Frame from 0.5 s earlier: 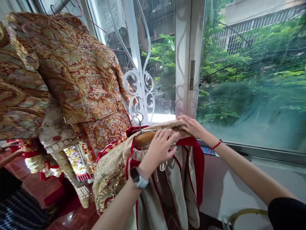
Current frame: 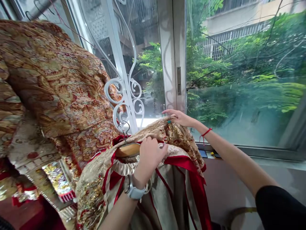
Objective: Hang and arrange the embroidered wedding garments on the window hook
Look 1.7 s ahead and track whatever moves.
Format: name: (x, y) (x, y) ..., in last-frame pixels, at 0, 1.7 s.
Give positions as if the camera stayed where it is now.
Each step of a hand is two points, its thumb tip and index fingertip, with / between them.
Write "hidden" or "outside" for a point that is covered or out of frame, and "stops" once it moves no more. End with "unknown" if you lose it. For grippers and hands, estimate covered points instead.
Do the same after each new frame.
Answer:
cream sequined jacket with red trim: (139, 144) (152, 156)
right hand: (169, 121)/(162, 115) (200, 190)/(196, 174)

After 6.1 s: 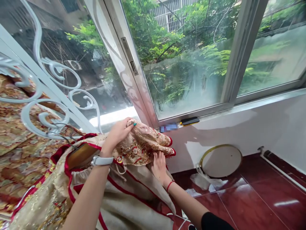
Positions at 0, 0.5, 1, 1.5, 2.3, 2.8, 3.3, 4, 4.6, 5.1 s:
cream sequined jacket with red trim: (122, 153) (128, 161) (120, 173) (117, 177) (126, 178) (132, 169) (130, 176) (123, 195) (111, 203) (101, 206)
left hand: (133, 124)/(135, 122) (132, 121)/(130, 120) (119, 134)/(117, 122) (102, 137)/(108, 130) outside outside outside (132, 219)/(136, 208) outside outside
right hand: (154, 164)/(152, 153) (149, 193)/(141, 189) (128, 183)/(124, 176) (137, 205)/(137, 206) (139, 134)/(140, 136) (150, 147)/(150, 138) (149, 166)/(156, 148) (146, 204)/(148, 207) (138, 167)/(139, 162) (125, 141)/(122, 135)

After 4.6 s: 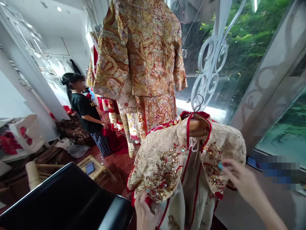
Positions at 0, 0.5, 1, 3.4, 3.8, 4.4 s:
cream sequined jacket with red trim: (179, 163) (176, 158) (174, 170) (170, 154) (179, 161) (177, 159)
left hand: (155, 200)/(147, 191) (135, 188)/(135, 178) unknown
right hand: (219, 166)/(218, 161) (223, 134)/(218, 126) (223, 137)/(220, 128) (229, 191)/(225, 185) (192, 196)/(184, 186) (194, 181)/(193, 180)

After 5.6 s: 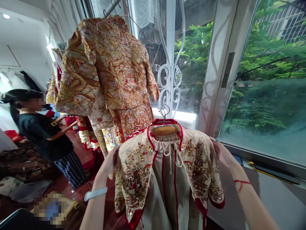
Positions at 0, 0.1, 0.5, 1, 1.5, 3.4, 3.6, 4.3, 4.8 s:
cream sequined jacket with red trim: (152, 169) (152, 170) (150, 166) (151, 169) (160, 178) (163, 172) (164, 173) (160, 171) (155, 170)
left hand: (120, 144)/(125, 147) (119, 148)/(123, 151) (119, 156)/(119, 161) (137, 204)/(132, 199) (172, 210)/(172, 194) (165, 225)/outside (170, 225)/outside (181, 224)/outside (166, 223)/outside
right hand: (212, 139)/(202, 139) (213, 144)/(205, 143) (211, 147)/(207, 147) (197, 191)/(200, 188) (183, 219)/(173, 212) (181, 208)/(181, 211) (182, 208)/(182, 210) outside outside

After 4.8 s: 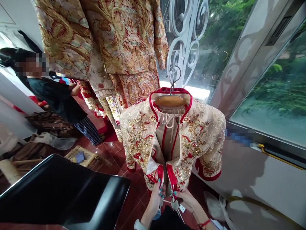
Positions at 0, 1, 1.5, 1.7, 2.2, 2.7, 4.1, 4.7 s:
cream sequined jacket with red trim: (155, 141) (159, 139) (158, 140) (159, 139) (158, 138) (156, 137) (160, 138) (162, 142)
left hand: (162, 180)/(161, 187) (167, 183)/(167, 184) (168, 185)/(168, 185) (168, 184)/(166, 187) (167, 183)/(165, 185) (166, 182)/(162, 188) unknown
right hand: (173, 194)/(171, 188) (171, 186)/(171, 176) (169, 185)/(169, 181) (169, 183)/(170, 180) (169, 181)/(170, 181) (175, 187)/(174, 183) (166, 172)/(170, 180) (165, 172)/(169, 181)

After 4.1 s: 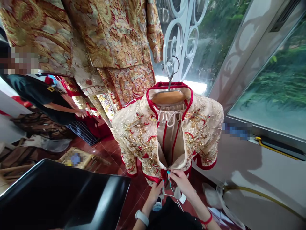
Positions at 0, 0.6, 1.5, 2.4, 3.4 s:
cream sequined jacket with red trim: (159, 137) (161, 140) (163, 143) (166, 142) (165, 140)
right hand: (167, 172)/(170, 180) (165, 173)/(169, 181) (166, 161)/(166, 169) (164, 139)/(166, 149) (188, 109)/(182, 118)

